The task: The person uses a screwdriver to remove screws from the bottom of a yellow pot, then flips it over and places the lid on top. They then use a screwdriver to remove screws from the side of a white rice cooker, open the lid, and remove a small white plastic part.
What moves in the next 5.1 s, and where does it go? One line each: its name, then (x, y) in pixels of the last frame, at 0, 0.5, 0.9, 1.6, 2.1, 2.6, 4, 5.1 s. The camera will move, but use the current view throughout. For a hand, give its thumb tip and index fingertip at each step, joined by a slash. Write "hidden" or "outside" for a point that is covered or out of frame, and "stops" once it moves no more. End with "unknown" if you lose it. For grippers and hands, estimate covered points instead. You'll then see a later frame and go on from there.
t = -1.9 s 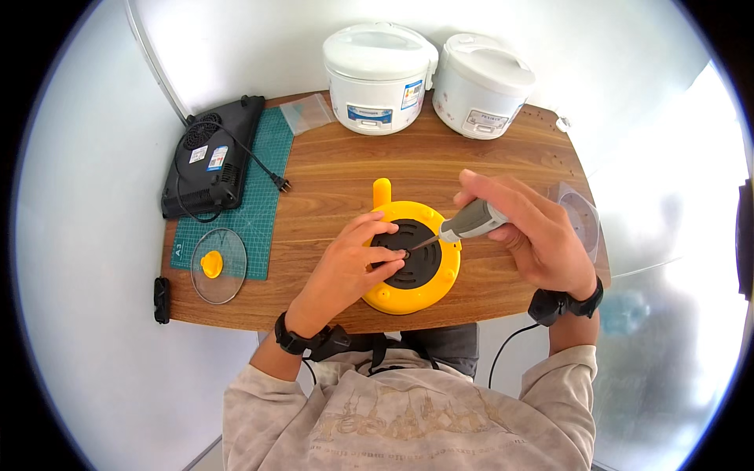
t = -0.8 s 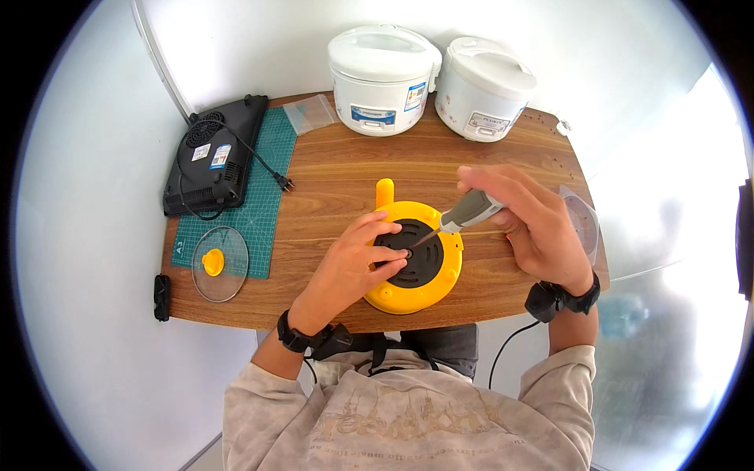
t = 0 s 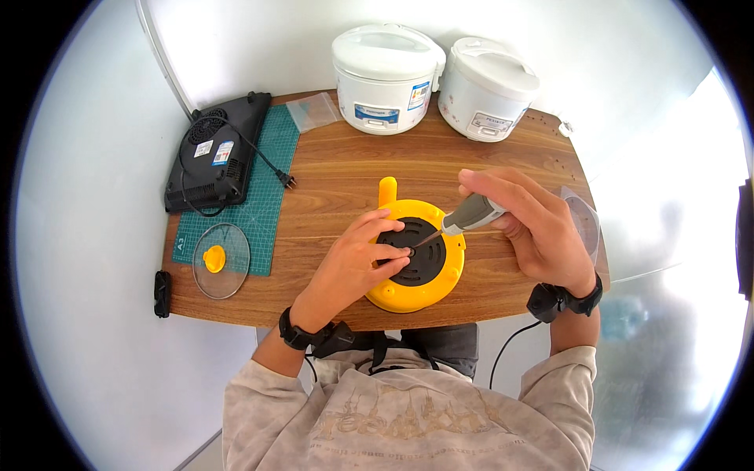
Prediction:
grey-handled screwdriver: (464, 217) (454, 222) (456, 193) (464, 187) (446, 208) (442, 206) (443, 203) (442, 217)
right hand: (509, 229)/(462, 175) (495, 223)/(449, 183) (479, 191)/(455, 142) (465, 192)/(466, 134) (445, 222)/(434, 154) (436, 221)/(424, 154) (439, 210)/(433, 159) (456, 213)/(434, 177)

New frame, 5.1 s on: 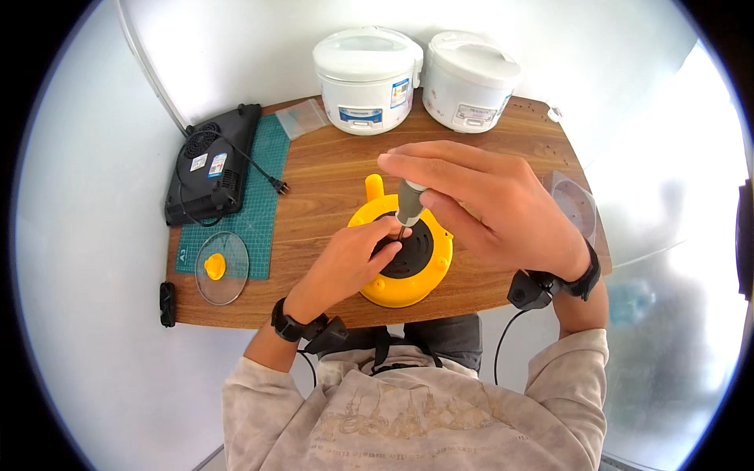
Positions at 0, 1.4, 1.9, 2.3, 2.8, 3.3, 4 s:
grey-handled screwdriver: (410, 204) (396, 215) (409, 208) (412, 202) (394, 221) (426, 206) (417, 224)
left hand: (396, 246)/(397, 237) (397, 244)/(401, 233) (396, 245)/(400, 235) (401, 232)/(398, 210) (390, 231)/(392, 218) (410, 247)/(400, 231) (408, 238)/(415, 231)
right hand: (425, 199)/(397, 166) (371, 235)/(400, 203) (386, 215)/(408, 198) (380, 209)/(419, 200) (389, 239)/(399, 203) (395, 206)/(449, 186) (389, 205)/(422, 189)

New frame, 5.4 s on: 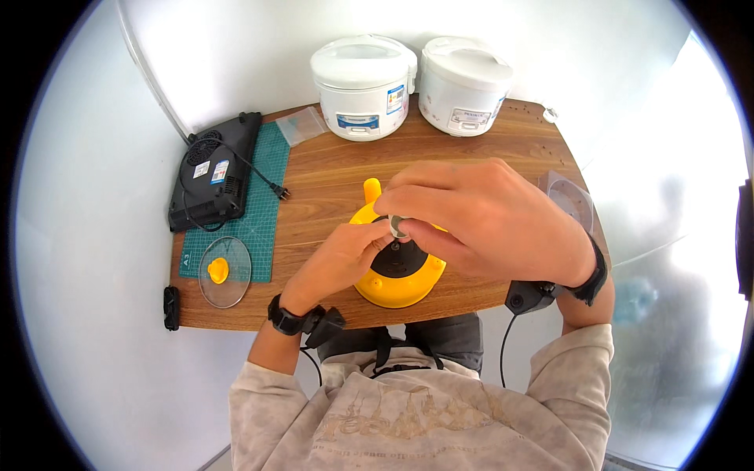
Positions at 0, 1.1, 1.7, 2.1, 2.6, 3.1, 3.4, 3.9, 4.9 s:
grey-handled screwdriver: (399, 225) (408, 214) (395, 215) (397, 208) (399, 223) (396, 208) (395, 205) (389, 205) (403, 200)
left hand: (388, 244)/(393, 237) (393, 264)/(394, 241) stops
right hand: (412, 228)/(403, 211) (395, 198)/(436, 188) (387, 234)/(390, 202) (400, 227)/(405, 207) (388, 205)/(403, 185) (396, 215)/(411, 189) (383, 228)/(408, 196) (373, 225)/(392, 188) (389, 211)/(398, 177)

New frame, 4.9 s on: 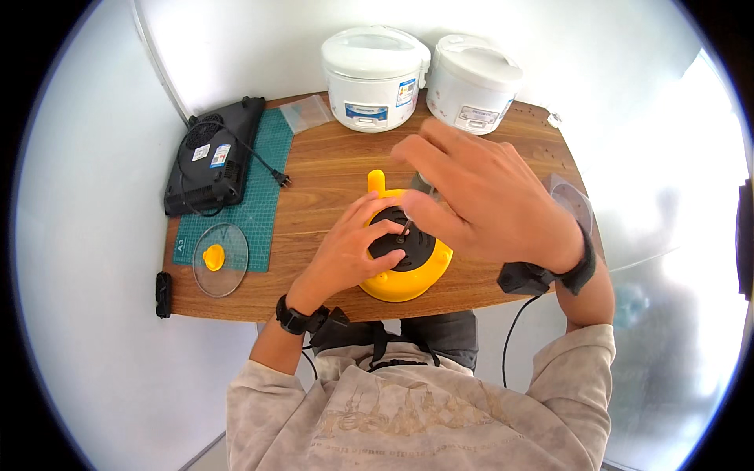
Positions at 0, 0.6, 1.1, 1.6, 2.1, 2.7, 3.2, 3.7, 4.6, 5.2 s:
right hand: (406, 201)/(417, 167) (406, 200)/(416, 174) (408, 206)/(419, 178) (399, 213)/(402, 172) (406, 211)/(417, 178) (410, 204)/(415, 171) (405, 206)/(410, 175) (413, 204)/(416, 177) (406, 206)/(402, 173) (405, 212)/(391, 172)

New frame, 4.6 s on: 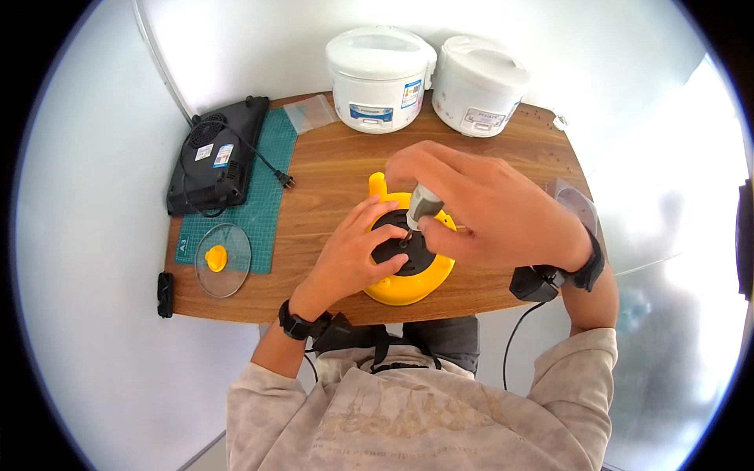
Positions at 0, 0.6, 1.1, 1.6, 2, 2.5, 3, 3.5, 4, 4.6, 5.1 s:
grey-handled screwdriver: (423, 205) (414, 204) (409, 205) (409, 199) (415, 196) (423, 202) (412, 208) (424, 196) (443, 204) (420, 209) (427, 201)
right hand: (410, 214)/(406, 180) (409, 220)/(395, 179) (393, 227)/(397, 190) (417, 206)/(391, 178) (427, 195)/(398, 175) (404, 213)/(429, 187) (420, 214)/(411, 186) (401, 203)/(411, 179) (427, 209)/(454, 188) (419, 218)/(416, 197) (409, 205)/(443, 180)

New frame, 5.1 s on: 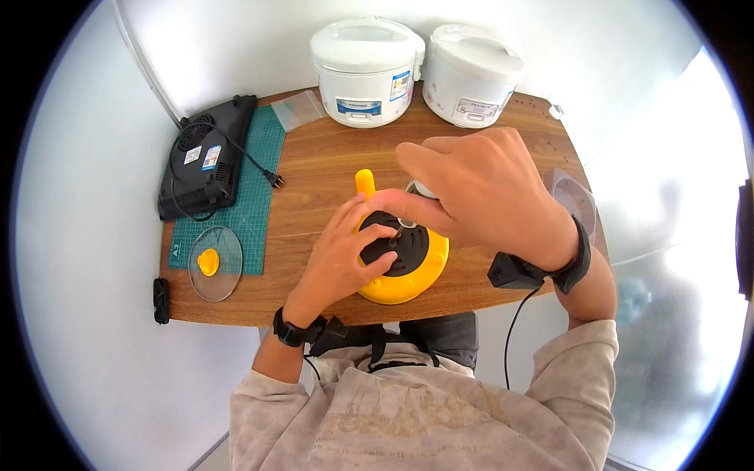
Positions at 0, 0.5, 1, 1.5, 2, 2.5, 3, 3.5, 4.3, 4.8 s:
grey-handled screwdriver: (413, 199) (405, 216) (413, 210) (405, 210) (397, 199) (401, 211) (401, 210) (486, 179) (472, 207) (470, 209)
left hand: (388, 258)/(388, 237) (379, 249)/(386, 235) (374, 245)/(388, 234) (375, 246)/(384, 233) (374, 247)/(385, 234) (374, 246)/(387, 234) (369, 245)/(383, 235) (368, 244)/(384, 231) (314, 243)/(315, 245) (323, 243)/(339, 262)
right hand: (395, 205)/(431, 176) (403, 229)/(406, 196) (411, 226)/(413, 193) (397, 219)/(404, 189) (387, 208)/(392, 176) (408, 221)/(381, 203) (417, 219)/(393, 196) (498, 182)/(522, 158) (471, 217)/(482, 205) (449, 234)/(450, 224)

